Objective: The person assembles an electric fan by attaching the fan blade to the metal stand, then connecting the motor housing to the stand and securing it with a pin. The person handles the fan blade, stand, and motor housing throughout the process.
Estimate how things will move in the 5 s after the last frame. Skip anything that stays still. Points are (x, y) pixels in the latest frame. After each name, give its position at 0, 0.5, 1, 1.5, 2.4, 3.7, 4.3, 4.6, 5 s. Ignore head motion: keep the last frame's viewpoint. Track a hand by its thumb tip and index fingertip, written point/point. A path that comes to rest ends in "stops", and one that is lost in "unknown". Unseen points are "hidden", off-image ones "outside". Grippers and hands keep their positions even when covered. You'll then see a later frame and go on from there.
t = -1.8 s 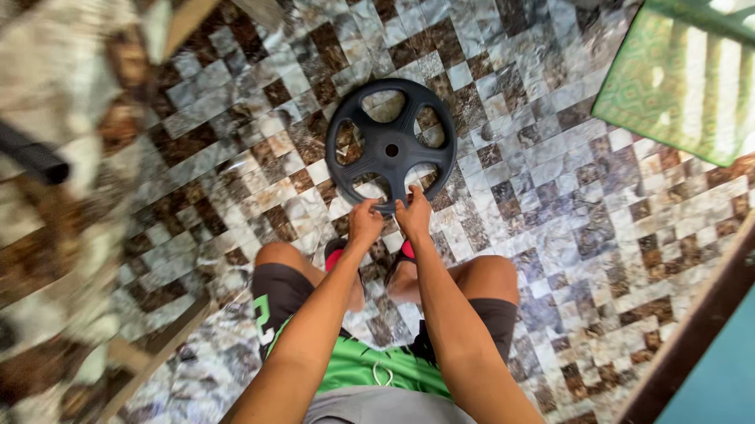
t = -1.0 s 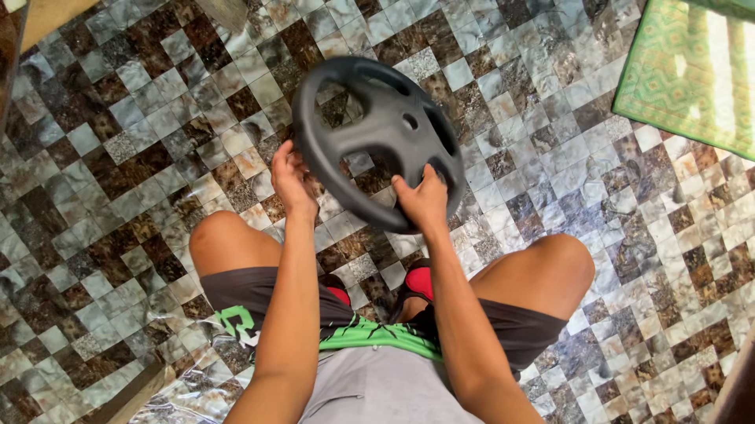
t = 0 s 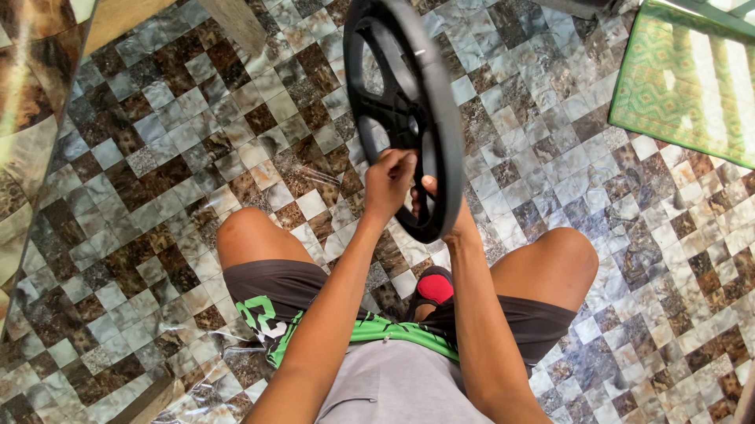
round black five-spoke fan base: (405, 118) (396, 138) (392, 154) (393, 152) (291, 108) stops
left hand: (410, 161)/(411, 158) (325, 190)/(343, 184) (342, 196)/(316, 203) (375, 204)/(349, 186) (92, 166)/(102, 153) unknown
right hand: (424, 179)/(415, 185) (398, 188)/(432, 160) (392, 203)/(422, 176) (392, 201)/(422, 175) (113, 162)/(115, 139) unknown

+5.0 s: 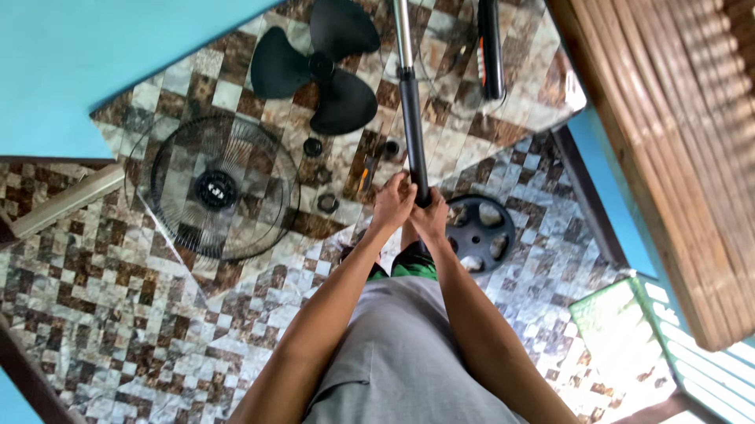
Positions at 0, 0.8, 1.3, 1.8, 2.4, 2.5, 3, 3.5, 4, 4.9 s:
black and chrome stand pole: (409, 94) (372, 143) (375, 160) (345, 173) (345, 164) (342, 164) (344, 167) (375, 169) (466, 211) (442, 205)
black plastic locking nut: (327, 203) (327, 203) (327, 203) (327, 203) (327, 203) (327, 203) (327, 203) (413, 216) (486, 304) hidden
left hand: (415, 186)/(406, 174) (400, 232)/(381, 212) (403, 235)/(386, 217) (388, 231)/(370, 222) (382, 224)/(366, 213) (380, 223)/(364, 210) (379, 216)/(363, 204) (396, 229)/(379, 213) (468, 281)/(465, 261) (453, 256)/(457, 247)
right hand: (410, 195)/(422, 197) (382, 242)/(389, 229) (391, 247)/(395, 232) (390, 234)/(382, 224) (387, 218)/(380, 209) (387, 210)/(381, 196) (368, 183)/(377, 155) (418, 211)/(415, 203) (498, 301)/(486, 291) (434, 264)/(433, 262)

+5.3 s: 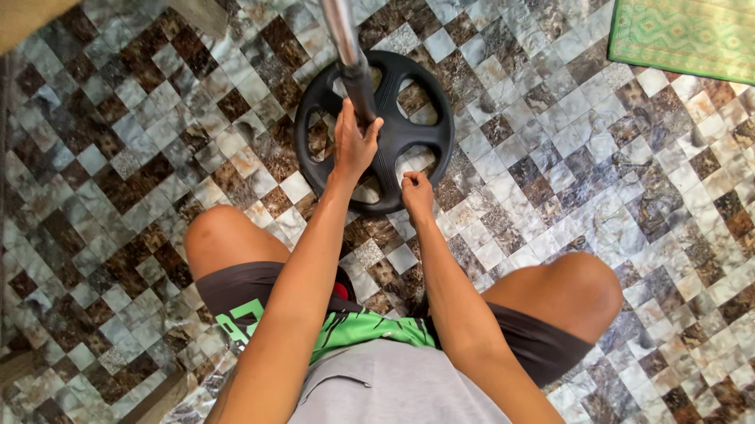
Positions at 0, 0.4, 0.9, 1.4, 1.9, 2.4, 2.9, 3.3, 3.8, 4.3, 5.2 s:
round black five-spoke fan base: (375, 132) (367, 131) (374, 133) (422, 132) (483, 137) (506, 138) (499, 155) (408, 128) (359, 139) (359, 139) (369, 142)
black and chrome stand pole: (354, 71) (343, 80) (359, 87) (304, 18) (278, 21) (295, 52) (329, 122) (270, 136) (234, 134) (230, 130) (234, 125)
black plastic locking nut: hidden hidden hidden hidden hidden (546, 182) (499, 163) (470, 152) (382, 147) (370, 153) (379, 152)
left hand: (381, 117)/(362, 107) (372, 133)/(359, 117) (383, 133)/(368, 120) (407, 117)/(385, 110) (440, 111)/(442, 119) (444, 112)/(456, 122) (437, 142)/(461, 142) (392, 144)/(409, 144) (343, 158)/(364, 156) (345, 153)/(367, 153) (350, 148)/(372, 152)
right hand: (405, 180)/(405, 176) (410, 187)/(430, 187) (407, 187)/(429, 192) (463, 171)/(489, 172) (501, 151)/(544, 138) (502, 158)/(541, 136) (456, 179)/(502, 140) (453, 149)/(462, 128) (379, 166)/(394, 131) (370, 169)/(374, 128) (374, 157)/(385, 140)

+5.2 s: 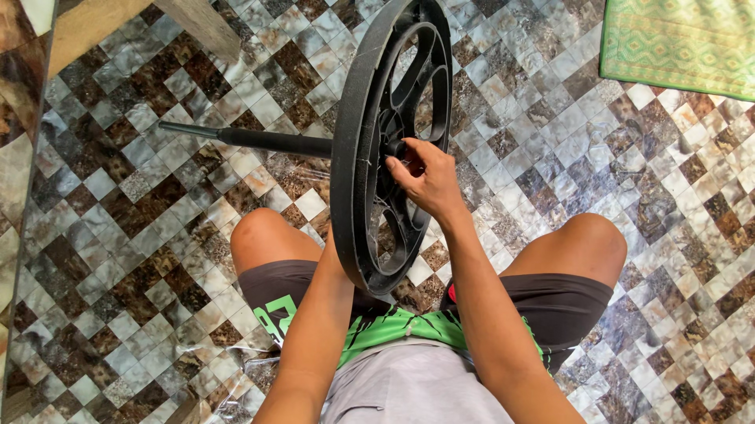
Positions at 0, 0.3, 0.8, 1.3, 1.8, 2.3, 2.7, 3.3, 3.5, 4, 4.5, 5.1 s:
round black five-spoke fan base: (390, 144) (390, 143) (391, 142) (391, 145) (407, 150) (401, 144) (404, 149) (408, 155) (409, 155) (400, 154) (404, 157) (408, 154)
black plastic locking nut: (399, 154) (399, 154) (398, 155) (397, 155) (407, 160) (402, 157) (405, 159) (410, 164) (413, 166) (410, 167) stops
left hand: (366, 154)/(388, 157) (367, 153)/(388, 157) (369, 150)/(391, 155) (372, 149)/(394, 156) (377, 145)/(400, 157) (372, 149)/(393, 150) (375, 152)/(397, 156) (384, 153)/(407, 166) (383, 157)/(406, 157) (380, 156)/(401, 159) stops
right hand: (391, 161)/(401, 143) (390, 151)/(397, 151) (399, 172)/(396, 130) (393, 173)/(397, 135) (403, 145)/(402, 159) (394, 174)/(405, 136) (400, 157)/(404, 146) (415, 140)/(415, 181) (411, 180)/(418, 134) (402, 163)/(407, 177) (404, 183)/(404, 144) (408, 138)/(409, 180)

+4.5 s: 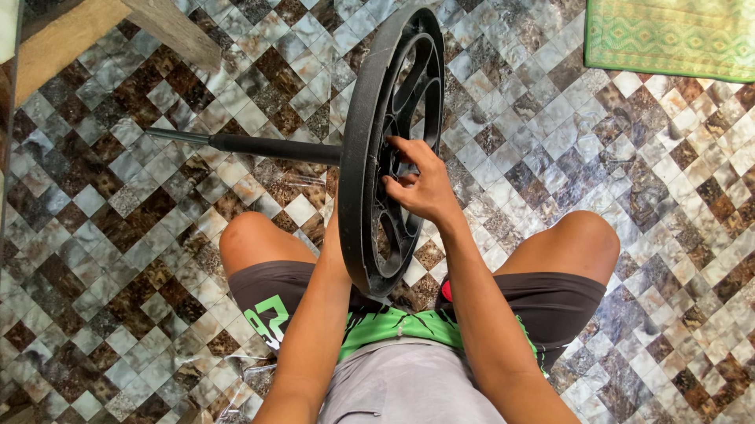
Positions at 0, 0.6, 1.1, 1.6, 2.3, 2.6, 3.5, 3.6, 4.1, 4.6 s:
round black five-spoke fan base: (390, 152) (394, 149) (394, 132) (429, 95) hidden hidden hidden hidden hidden hidden
black and chrome stand pole: (243, 144) (238, 139) (241, 131) (188, 86) hidden hidden hidden hidden hidden hidden
black plastic locking nut: (393, 163) (394, 159) (400, 141) (436, 97) hidden hidden hidden hidden hidden hidden
left hand: (368, 152)/(388, 158) (364, 150)/(385, 156) (368, 132)/(394, 135) (372, 88)/(403, 91) unknown
right hand: (391, 179)/(389, 139) (394, 133)/(397, 175) (387, 137)/(396, 127) (412, 120)/(428, 45) unknown

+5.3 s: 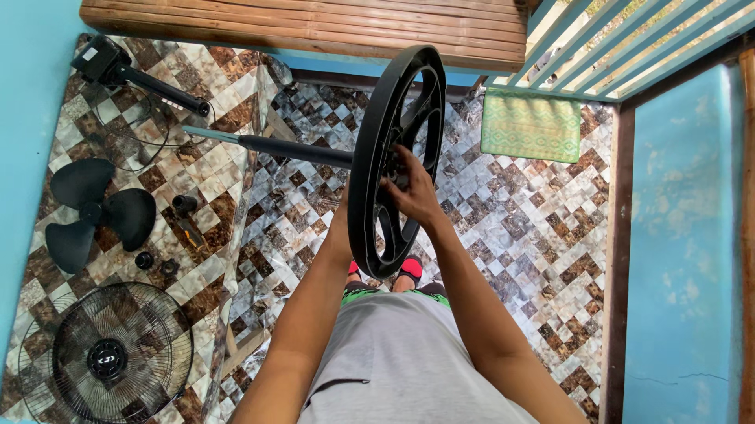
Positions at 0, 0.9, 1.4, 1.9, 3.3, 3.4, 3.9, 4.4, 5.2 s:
black and chrome stand pole: (268, 146) (268, 152) (264, 155) (274, 156) (257, 152) (256, 155) (243, 143) (224, 144) (234, 145)
left hand: (383, 175)/(389, 162) (376, 172)/(384, 176) (375, 167)/(384, 169) (376, 164)/(386, 170) (374, 164)/(387, 170) (375, 163)/(387, 169) (367, 160)/(380, 165) stops
right hand: (384, 173)/(399, 148) (382, 173)/(396, 158) (389, 160)/(398, 158) (385, 166)/(395, 156) (393, 160)/(403, 155) (391, 163)/(405, 158) (377, 172)/(390, 147) (379, 165)/(382, 159) (379, 162)/(391, 147)

